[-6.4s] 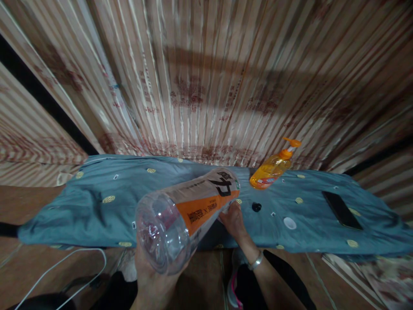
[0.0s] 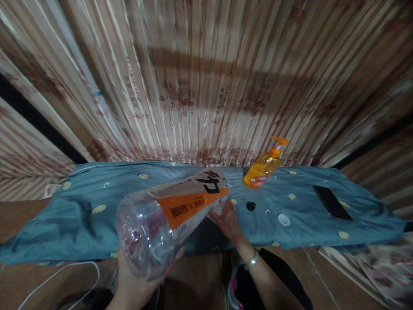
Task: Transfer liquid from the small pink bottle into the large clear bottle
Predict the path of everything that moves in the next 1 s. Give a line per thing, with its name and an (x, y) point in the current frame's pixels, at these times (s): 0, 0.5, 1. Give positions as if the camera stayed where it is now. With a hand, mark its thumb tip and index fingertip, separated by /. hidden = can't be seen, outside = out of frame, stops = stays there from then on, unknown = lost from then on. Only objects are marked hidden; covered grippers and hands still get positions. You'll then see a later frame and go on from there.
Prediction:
left hand: (161, 233)/(134, 214) (163, 238)/(140, 212) (176, 239)/(154, 221)

